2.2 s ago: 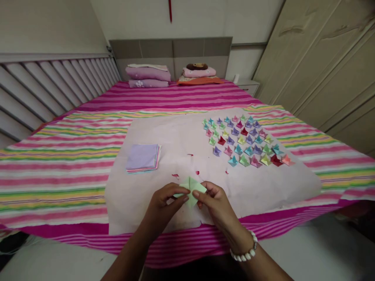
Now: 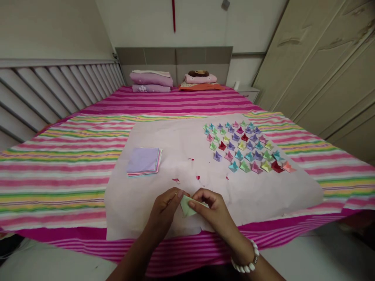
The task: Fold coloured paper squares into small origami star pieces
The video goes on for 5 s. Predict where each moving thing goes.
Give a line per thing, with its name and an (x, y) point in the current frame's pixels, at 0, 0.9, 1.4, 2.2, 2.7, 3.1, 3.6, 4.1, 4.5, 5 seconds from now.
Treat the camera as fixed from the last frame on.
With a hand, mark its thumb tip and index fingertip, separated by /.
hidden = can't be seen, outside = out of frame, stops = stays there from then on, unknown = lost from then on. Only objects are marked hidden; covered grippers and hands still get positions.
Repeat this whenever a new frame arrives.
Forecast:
light green origami paper: (187, 205) (194, 203) (195, 207) (193, 204) (193, 192) (191, 190) (187, 194) (186, 194) (187, 192) (192, 192)
left hand: (183, 191)/(191, 196) (188, 197)/(194, 195) (188, 201)/(194, 195) (186, 198)/(189, 192) (188, 197)/(186, 185) (193, 196)/(189, 185) (186, 196)/(191, 195) (186, 196)/(192, 189) (186, 195)/(193, 188) (187, 193)/(188, 182)
right hand: (190, 201)/(194, 205) (196, 194)/(197, 201) (196, 192)/(198, 202) (196, 193)/(193, 198) (193, 198)/(192, 196) (194, 195)/(189, 194) (191, 195)/(186, 195) (193, 198)/(185, 192) (194, 196)/(186, 190) (195, 193)/(190, 188)

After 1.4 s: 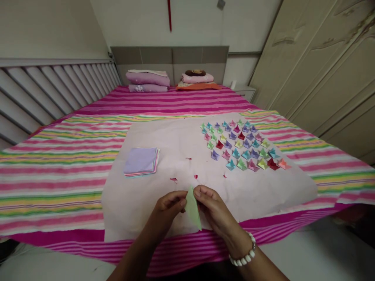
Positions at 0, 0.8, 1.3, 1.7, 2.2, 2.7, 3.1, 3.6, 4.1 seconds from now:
light green origami paper: (192, 206) (190, 202) (191, 191) (189, 189) (185, 193) (184, 193) (185, 191) (190, 191) (195, 192)
left hand: (186, 200)/(191, 194) (184, 197)/(187, 191) (186, 196)/(184, 185) (190, 195)/(187, 184) (184, 196)/(188, 194) (184, 195)/(190, 188) (184, 194)/(191, 187) (185, 192)/(186, 181) (182, 201)/(196, 189)
right hand: (193, 190)/(195, 200) (193, 192)/(191, 197) (191, 196)/(190, 195) (192, 194)/(187, 193) (188, 194)/(183, 194) (191, 197)/(183, 192) (192, 195)/(184, 190) (193, 192)/(188, 187) (192, 189)/(192, 188)

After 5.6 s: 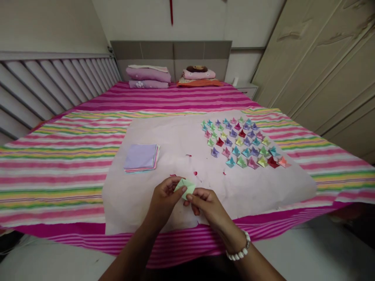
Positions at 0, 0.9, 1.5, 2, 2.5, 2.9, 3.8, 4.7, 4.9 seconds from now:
light green origami paper: (185, 188) (186, 189) (190, 194) (190, 192) (188, 193) (188, 195) (186, 191) (190, 197) (192, 192)
left hand: (187, 188)/(186, 182) (189, 195)/(188, 189) (188, 196)/(191, 190) (187, 197)/(189, 196) (187, 198)/(190, 191) (185, 196)/(188, 193) (186, 194)/(185, 190) (186, 197)/(184, 194) (186, 193)/(184, 185)
right hand: (187, 195)/(186, 203) (185, 198)/(186, 206) (193, 194)/(193, 191) (196, 194)/(193, 193) (191, 198)/(192, 190) (190, 196)/(187, 191) (194, 191)/(194, 196) (189, 196)/(188, 195) (192, 191)/(190, 192)

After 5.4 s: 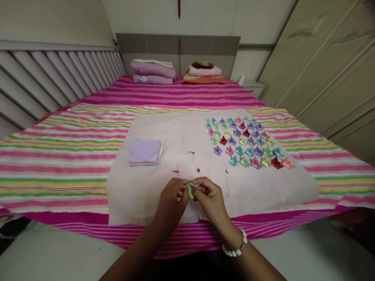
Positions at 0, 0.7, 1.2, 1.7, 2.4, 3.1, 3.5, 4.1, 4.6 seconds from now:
light green origami paper: (192, 190) (187, 185) (189, 186) (189, 189) (195, 184) (200, 190) (198, 193) (197, 191) (197, 188)
left hand: (186, 189)/(190, 184) (189, 187)/(189, 187) (192, 186)/(184, 175) (192, 180)/(191, 194) (191, 184)/(190, 174) (199, 193)/(196, 189) (198, 193)/(195, 191) (198, 194)/(193, 192) (199, 194)/(194, 185)
right hand: (193, 188)/(191, 186) (192, 189)/(191, 188) (190, 191)/(191, 199) (187, 192)/(186, 204) (194, 188)/(191, 202) (202, 193)/(202, 187) (200, 194)/(199, 191) (202, 195)/(201, 193) (197, 193)/(200, 193)

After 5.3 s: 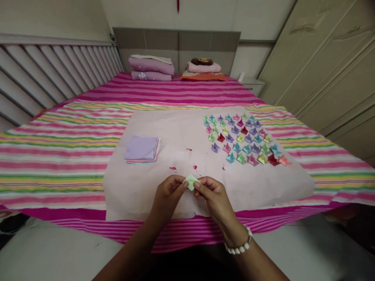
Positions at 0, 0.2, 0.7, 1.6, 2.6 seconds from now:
light green origami paper: (191, 183) (192, 184) (191, 185) (191, 187) (197, 198)
left hand: (188, 183)/(188, 185) (190, 188)/(192, 184) (192, 188)/(194, 181) (190, 189)/(191, 193) (199, 202)/(193, 207)
right hand: (194, 182)/(195, 186) (194, 183)/(195, 187) (195, 185)/(197, 188) (193, 188)/(194, 191) (200, 198)/(203, 201)

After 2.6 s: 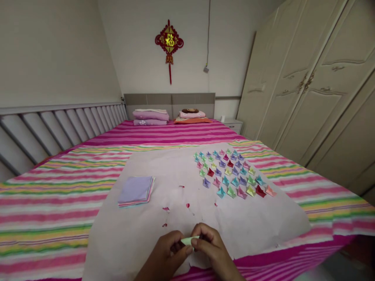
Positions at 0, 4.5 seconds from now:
light green origami paper: (189, 241) (178, 242)
left hand: (191, 245)/(186, 254) (176, 227)/(173, 250)
right hand: (191, 240)/(195, 244) (180, 227)/(184, 242)

